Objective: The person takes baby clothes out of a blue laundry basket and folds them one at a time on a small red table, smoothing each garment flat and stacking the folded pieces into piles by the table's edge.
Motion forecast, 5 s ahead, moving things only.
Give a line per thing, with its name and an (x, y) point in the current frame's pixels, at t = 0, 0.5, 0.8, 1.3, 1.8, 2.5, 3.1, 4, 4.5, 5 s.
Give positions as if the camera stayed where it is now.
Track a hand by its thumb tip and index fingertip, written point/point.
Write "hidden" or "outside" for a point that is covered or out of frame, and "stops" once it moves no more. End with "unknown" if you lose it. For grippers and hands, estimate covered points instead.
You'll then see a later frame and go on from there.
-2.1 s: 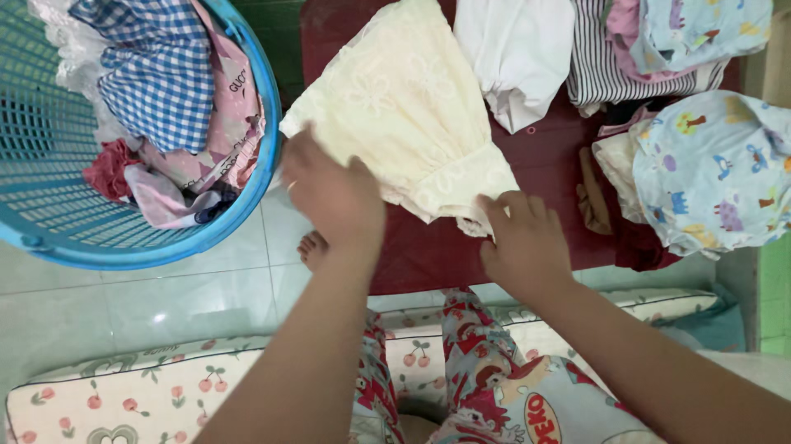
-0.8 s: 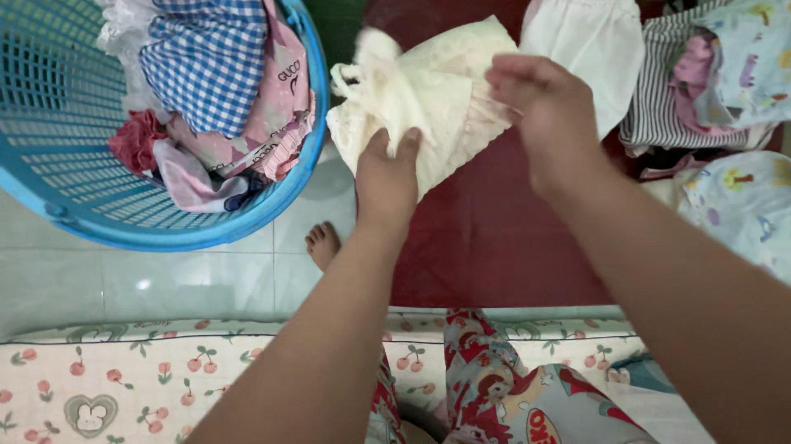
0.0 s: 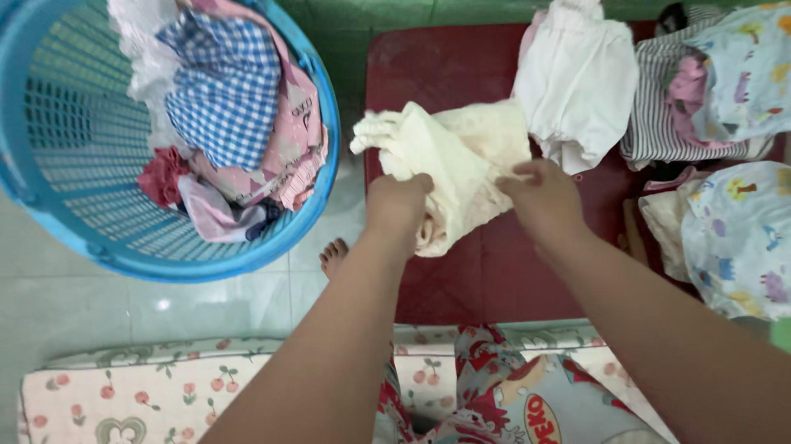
cream baby dress: (451, 166) (519, 171) (658, 135) (784, 89) (758, 79) (742, 79) (733, 70) stops
blue gingham dress with lace trim: (216, 89) (216, 89) (216, 89) (216, 89) (216, 89) (216, 89) (216, 89) (216, 89) (216, 89) (237, 127)
left hand: (429, 179)/(423, 181) (580, 189)/(572, 155) outside/(763, 98) outside outside (790, 129)/outside outside (312, 163)/(292, 122) (211, 148)/(205, 137) (211, 156)/(237, 160)
right hand: (500, 182)/(516, 171) (624, 184)/(576, 177) outside outside outside outside outside (333, 171)/(306, 124) (226, 164)/(218, 125) (240, 158)/(243, 120)

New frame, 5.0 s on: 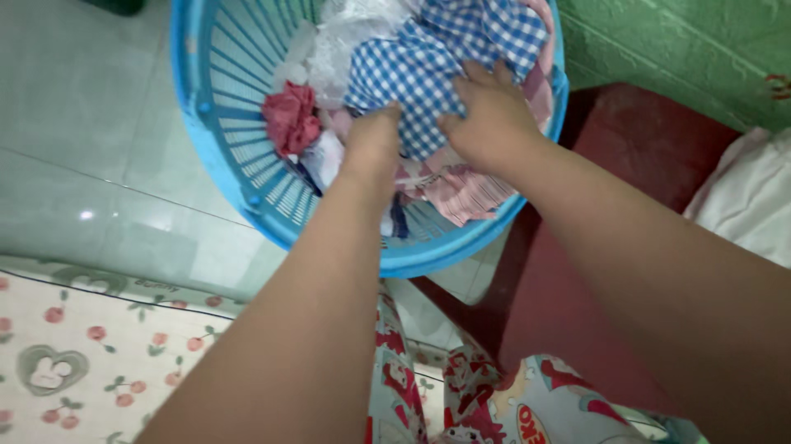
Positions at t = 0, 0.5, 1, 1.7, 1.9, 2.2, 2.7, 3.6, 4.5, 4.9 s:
blue gingham dress with lace trim: (420, 76) (439, 105) (445, 78) (585, 17) (697, 31) outside outside (617, 298) (738, 321) (747, 326)
left hand: (398, 101)/(406, 114) (387, 121)/(414, 108) (451, 52)/(448, 71) (733, 43)/outside outside outside outside (637, 287)/(621, 285) outside outside
right hand: (440, 122)/(456, 80) (461, 168)/(478, 107) (487, 164)/(494, 87) (656, 144)/(668, 52) outside outside outside (697, 357)/(690, 322) outside outside

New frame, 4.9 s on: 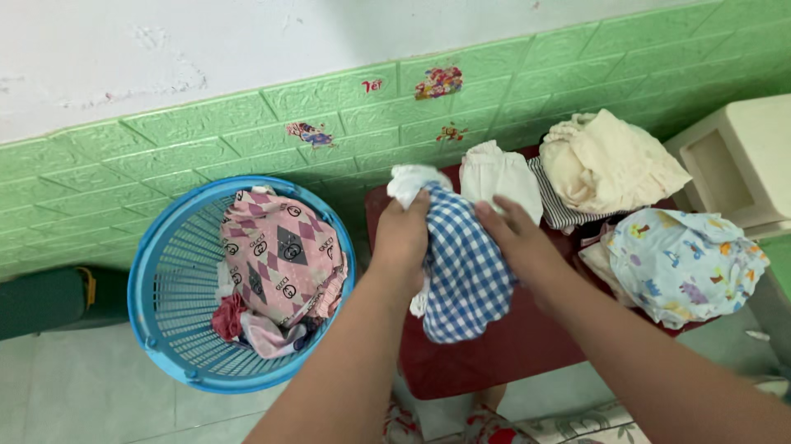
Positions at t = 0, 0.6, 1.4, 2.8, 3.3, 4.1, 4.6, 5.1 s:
blue gingham dress with lace trim: (460, 261) (483, 260) (463, 206) (456, 258) (451, 262) (440, 271) (449, 253) (462, 216)
left hand: (423, 189)/(430, 188) (495, 236)/(446, 197) (445, 205)/(415, 193) (424, 279)/(430, 272) (414, 277)/(405, 273) (394, 209)/(407, 204) (403, 302)/(410, 288) (405, 200)/(403, 192)
right hand: (482, 204)/(486, 202) (494, 197)/(483, 203) (504, 181)/(501, 180) (460, 281)/(462, 267) (472, 242)/(465, 248) (483, 207)/(474, 217) (514, 273)/(522, 270) (552, 195)/(551, 189)

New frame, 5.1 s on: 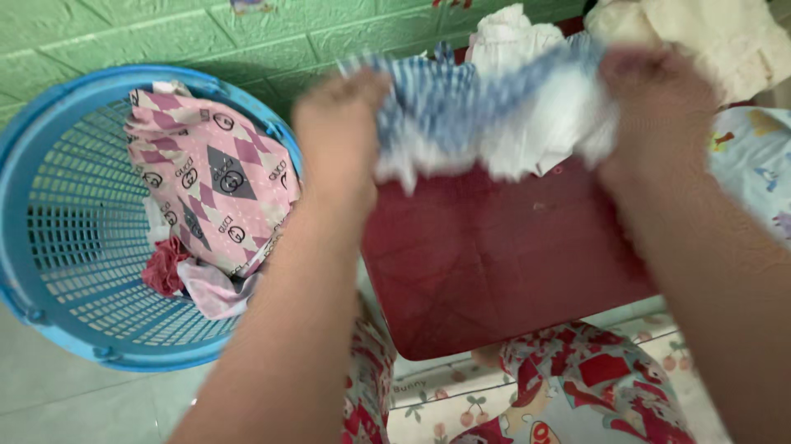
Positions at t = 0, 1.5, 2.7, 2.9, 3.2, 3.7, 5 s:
blue gingham dress with lace trim: (476, 109) (481, 191) (466, 158) (465, 160) (471, 157) (474, 165) (450, 215)
left hand: (382, 82)/(379, 68) (357, 250)/(359, 253) (362, 190)/(306, 180) (383, 194)/(334, 185) (383, 197)/(352, 193) (358, 174)/(370, 168) (477, 235)/(458, 199)
right hand: (625, 67)/(625, 55) (622, 243)/(640, 237) (574, 199)/(579, 182) (572, 195)/(604, 173) (576, 184)/(590, 174) (564, 167)/(533, 172) (532, 232)/(520, 217)

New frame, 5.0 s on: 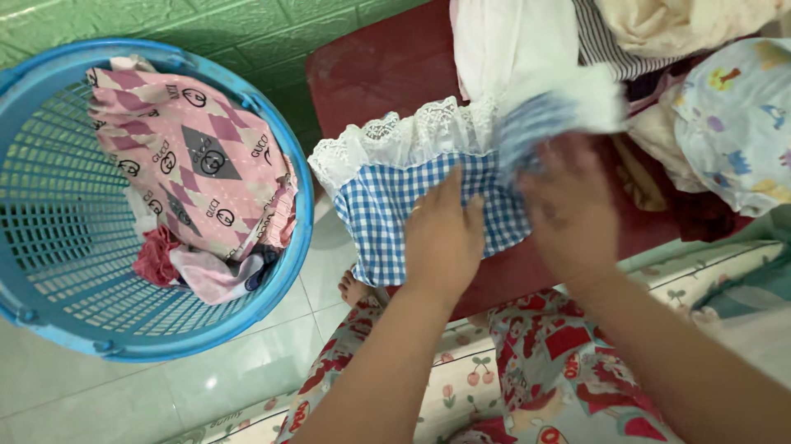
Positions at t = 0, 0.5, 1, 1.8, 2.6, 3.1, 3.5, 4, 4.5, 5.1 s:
blue gingham dress with lace trim: (445, 185) (427, 193) (450, 180) (466, 188) (523, 161) (677, 81) (756, 109) (715, 144) (691, 147) (732, 118)
left hand: (474, 204)/(453, 167) (474, 219)/(450, 178) (479, 139)/(501, 155) (449, 200)/(450, 201) (550, 130)/(544, 125) outside/(770, 2) outside outside outside outside
right hand: (533, 197)/(520, 182) (537, 182)/(566, 167) (497, 190)/(503, 151) (497, 194)/(524, 175) (625, 125)/(571, 148) outside outside outside outside outside

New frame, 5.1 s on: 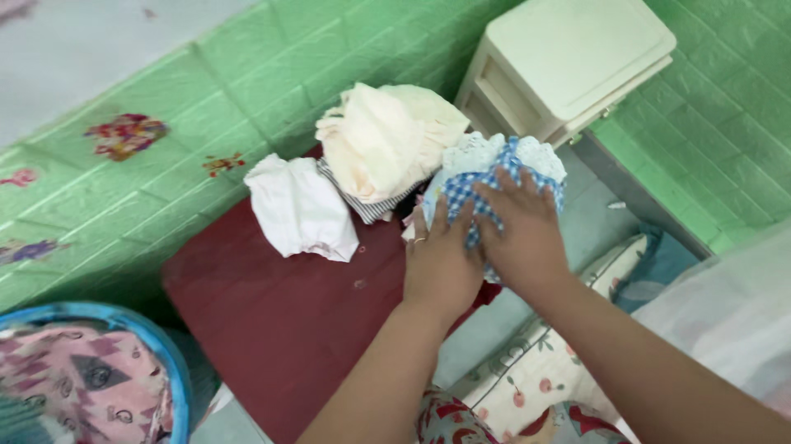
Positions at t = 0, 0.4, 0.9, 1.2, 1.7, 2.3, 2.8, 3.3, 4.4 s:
blue gingham dress with lace trim: (497, 191) (518, 201) (518, 201) hidden hidden hidden hidden hidden hidden
pink Gucci-print garment: (89, 379) (89, 379) (89, 379) (89, 379) (113, 373) (101, 377) (16, 438) outside outside
left hand: (478, 246)/(469, 200) (337, 273)/(323, 237) (182, 388)/(147, 361) (114, 435)/(87, 416) (108, 432)/(99, 432) (153, 402)/(144, 390) outside outside outside
right hand: (481, 222)/(479, 187) (341, 263)/(320, 235) (167, 386)/(149, 363) outside/(92, 416) (107, 423)/(107, 388) (100, 419)/(118, 399) outside outside outside

